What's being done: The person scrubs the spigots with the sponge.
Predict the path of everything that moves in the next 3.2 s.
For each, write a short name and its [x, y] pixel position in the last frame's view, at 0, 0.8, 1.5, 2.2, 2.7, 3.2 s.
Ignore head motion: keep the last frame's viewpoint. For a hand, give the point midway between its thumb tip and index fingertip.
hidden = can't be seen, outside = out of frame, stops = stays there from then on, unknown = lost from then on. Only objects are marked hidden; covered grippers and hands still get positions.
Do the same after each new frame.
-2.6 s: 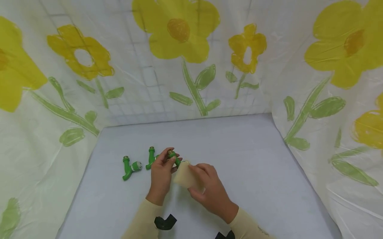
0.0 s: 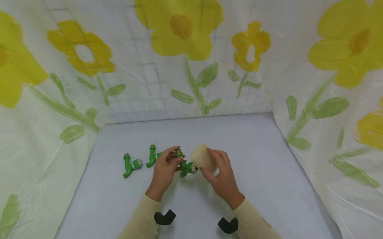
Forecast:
green spigot: [185, 166] [178, 153] [181, 157] [178, 157] stops
beige sponge: [202, 157] [216, 158] [216, 159] [217, 160] [224, 159] [229, 157]
left hand: [179, 152] [176, 140] [175, 145] [170, 137] [173, 162] [170, 170]
right hand: [201, 160] [215, 160] [216, 161] [216, 163] [224, 161] [230, 159]

